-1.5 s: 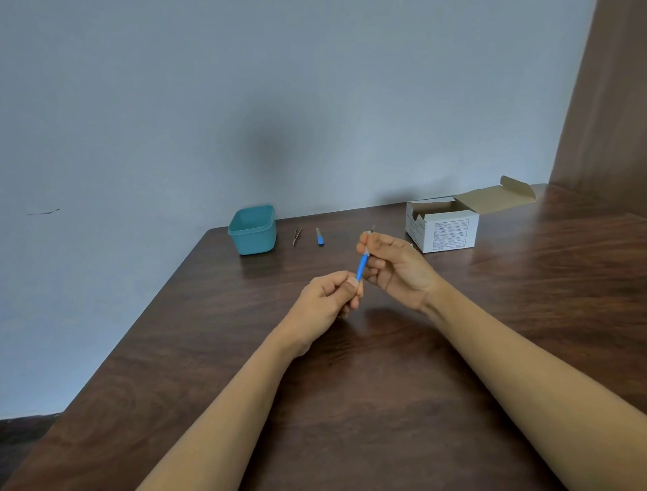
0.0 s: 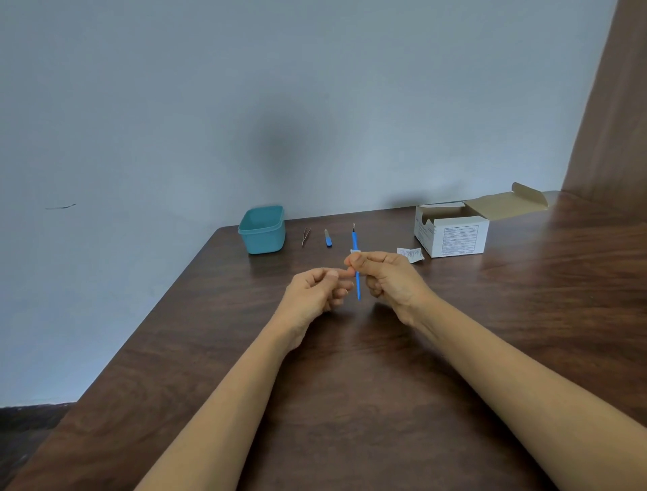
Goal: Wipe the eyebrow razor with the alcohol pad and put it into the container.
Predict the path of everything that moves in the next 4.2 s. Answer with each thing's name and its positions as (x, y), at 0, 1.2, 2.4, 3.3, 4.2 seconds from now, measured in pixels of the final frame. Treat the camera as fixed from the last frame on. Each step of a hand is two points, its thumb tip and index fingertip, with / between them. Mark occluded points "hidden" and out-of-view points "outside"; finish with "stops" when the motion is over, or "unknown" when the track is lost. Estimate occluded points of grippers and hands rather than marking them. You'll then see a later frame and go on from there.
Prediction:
blue eyebrow razor: (356, 261) (321, 267) (351, 259) (366, 253) (373, 265)
white alcohol pad: (355, 253) (332, 295) (351, 250) (363, 248) (379, 249)
left hand: (337, 272)/(352, 273) (315, 249)/(332, 253) (322, 251)/(344, 255) (357, 281)/(370, 286) (365, 288)/(371, 301)
right hand: (350, 256)/(343, 263) (327, 301)/(325, 309) (347, 253)/(338, 262) (359, 250)/(352, 251) (375, 245)/(371, 242)

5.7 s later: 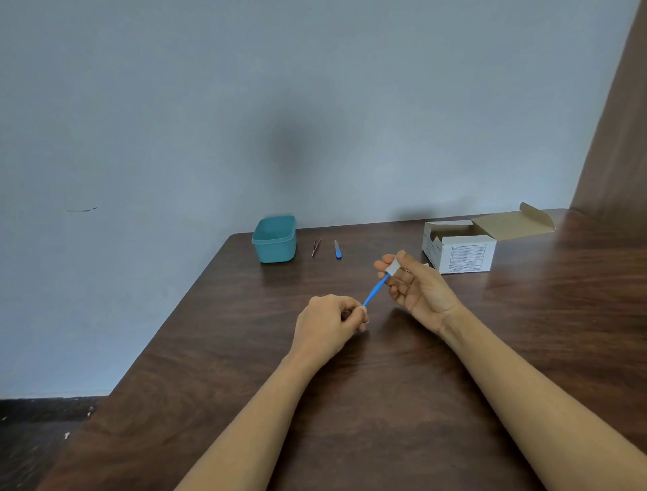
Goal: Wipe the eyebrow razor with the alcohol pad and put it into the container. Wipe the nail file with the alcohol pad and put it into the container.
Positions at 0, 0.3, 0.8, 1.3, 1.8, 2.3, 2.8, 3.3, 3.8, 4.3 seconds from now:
blue eyebrow razor: (378, 286) (378, 288) (374, 289) (297, 237) (264, 217) hidden hidden hidden (282, 238) (282, 238)
white alcohol pad: (393, 267) (390, 273) (413, 265) (381, 272) (351, 254) (349, 260) (350, 260) (361, 247) (371, 243) (382, 245)
left hand: (364, 305)/(370, 317) (363, 305)/(368, 315) (354, 307)/(361, 318) (291, 259)/(297, 271) (256, 237)/(257, 239) (264, 236)/(264, 231) (266, 233)/(264, 231) (308, 209)/(301, 213) (343, 244)/(330, 242) (333, 259)/(331, 258)
right hand: (394, 254)/(383, 258) (391, 264)/(385, 262) (418, 249)/(412, 255) (380, 257)/(380, 265) (343, 253)/(357, 253) (337, 251)/(353, 255) (340, 246)/(356, 249) (364, 241)/(367, 241) (371, 248)/(377, 238) (381, 246)/(375, 238)

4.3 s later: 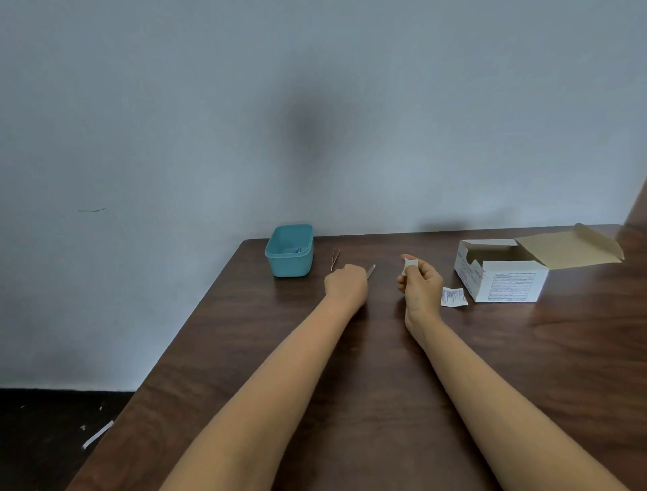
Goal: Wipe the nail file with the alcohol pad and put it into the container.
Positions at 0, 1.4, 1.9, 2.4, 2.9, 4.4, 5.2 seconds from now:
blue-handled nail file: (368, 273) (396, 321) (393, 318) (400, 319) (403, 321) (401, 313) (404, 318)
white alcohol pad: (410, 265) (413, 304) (410, 297) (416, 297) (419, 296) (408, 297) (415, 299)
left hand: (354, 278)/(351, 276) (383, 327)/(386, 326) (382, 326)/(386, 325) (389, 330)/(391, 330) (394, 332)/(394, 335) (396, 327)/(394, 327) (400, 332)/(396, 333)
right hand: (409, 267)/(402, 257) (418, 303)/(415, 298) (407, 303)/(410, 293) (412, 295)/(409, 296) (411, 297)/(414, 298) (405, 297)/(403, 303) (408, 293)/(403, 303)

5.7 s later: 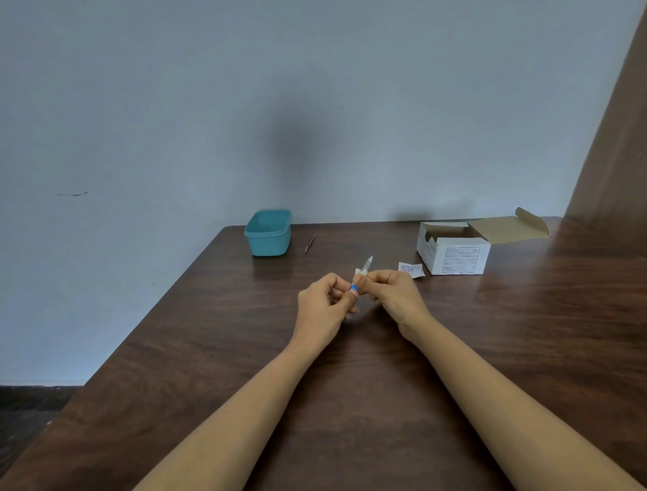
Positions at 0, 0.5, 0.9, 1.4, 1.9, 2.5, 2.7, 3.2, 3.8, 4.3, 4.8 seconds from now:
blue-handled nail file: (359, 277) (369, 282) (360, 281) (370, 283) (354, 265) (353, 265) (357, 268) (359, 268) (354, 271) (340, 287) (342, 289)
white alcohol pad: (360, 274) (378, 267) (360, 276) (385, 263) (363, 268) (355, 275) (355, 275) (355, 278) (353, 278) (338, 292) (342, 288)
left hand: (354, 290)/(352, 293) (363, 296)/(360, 297) (353, 292)/(352, 296) (363, 297)/(360, 298) (349, 279)/(349, 275) (348, 279)/(341, 280) (353, 281)/(346, 282) (354, 284)/(352, 280) (333, 263)/(342, 265) (335, 268)/(343, 265) (341, 268)/(345, 264)
right hand: (353, 275)/(355, 284) (380, 254)/(374, 270) (351, 275)/(354, 290) (384, 254)/(382, 264) (366, 266)/(360, 269) (353, 276)/(349, 277) (353, 276)/(348, 276) (352, 281)/(349, 283) (347, 280)/(345, 289) (335, 294)/(335, 307) (336, 294)/(336, 300)

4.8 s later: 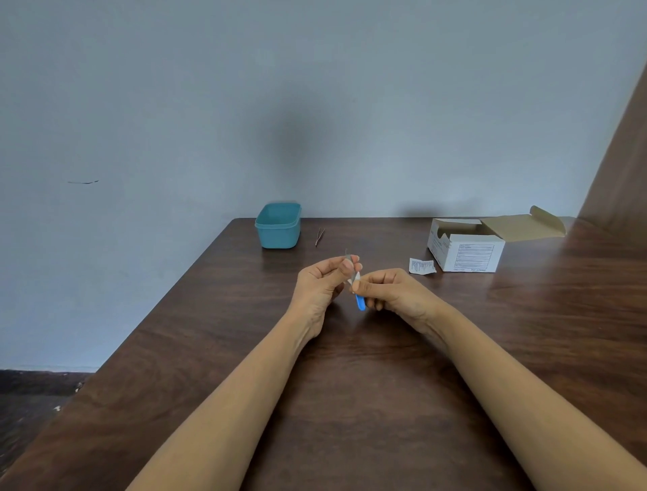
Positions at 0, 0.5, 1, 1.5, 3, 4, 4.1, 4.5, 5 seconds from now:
blue-handled nail file: (355, 281) (358, 282) (346, 271) (343, 267) (342, 269) (353, 279) (359, 282) (377, 258) (378, 266)
white alcohol pad: (355, 280) (359, 277) (355, 284) (353, 288) (350, 283) (353, 283) (358, 280) (375, 257) (379, 254)
left hand: (354, 261)/(359, 257) (356, 265)/(359, 261) (344, 254)/(344, 250) (337, 249)/(336, 245) (336, 251)/(336, 248) (351, 263)/(353, 257) (358, 267)/(361, 261) (371, 270)/(372, 282) (377, 284)/(382, 304)
right hand: (349, 286)/(349, 293) (351, 281)/(350, 291) (349, 286)/(346, 293) (351, 280)/(344, 293) (349, 285)/(343, 290) (350, 286)/(346, 292) (352, 280)/(349, 289) (370, 254)/(363, 260) (380, 252)/(365, 259)

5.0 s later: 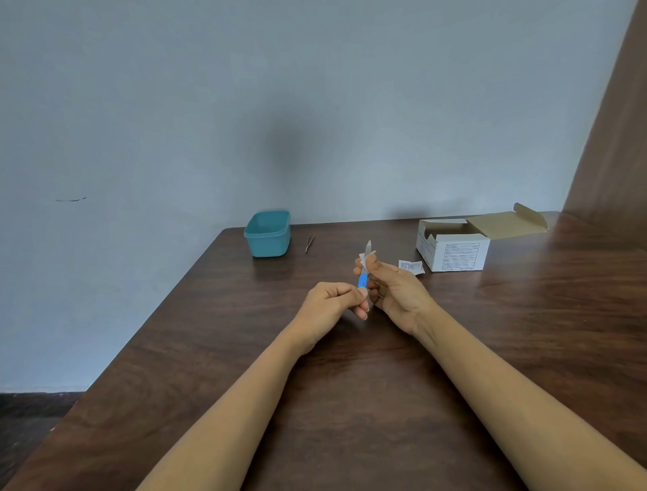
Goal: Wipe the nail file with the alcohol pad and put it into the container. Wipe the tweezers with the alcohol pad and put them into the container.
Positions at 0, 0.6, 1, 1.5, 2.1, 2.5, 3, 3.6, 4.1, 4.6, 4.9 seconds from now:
blue-handled nail file: (365, 270) (369, 279) (366, 274) (292, 243) hidden hidden hidden hidden hidden hidden hidden
metal tweezers: (308, 245) (308, 245) (308, 245) (308, 245) (308, 245) (308, 245) (308, 245) (308, 245) (315, 238) (321, 231) (318, 229)
white alcohol pad: (366, 258) (374, 257) (400, 254) (368, 256) (356, 238) (352, 238) stops
left hand: (365, 288)/(371, 308) (368, 292)/(369, 316) (365, 290)/(364, 314) (284, 248)/(289, 272) (249, 207)/(242, 213) (261, 218)/(258, 216) (259, 224)/(258, 222) (279, 208)/(268, 205) (306, 237)/(307, 232) (309, 237)/(303, 236) (307, 235)/(310, 243)
right hand: (366, 257)/(353, 264) (374, 251)/(365, 259) (398, 246)/(394, 249) (365, 254)/(363, 263) (354, 234)/(350, 247) (348, 234)/(346, 248) (345, 236)/(343, 252) (345, 235)/(343, 252) (344, 233)/(342, 239) (340, 236)/(342, 238) (341, 240)/(345, 238)

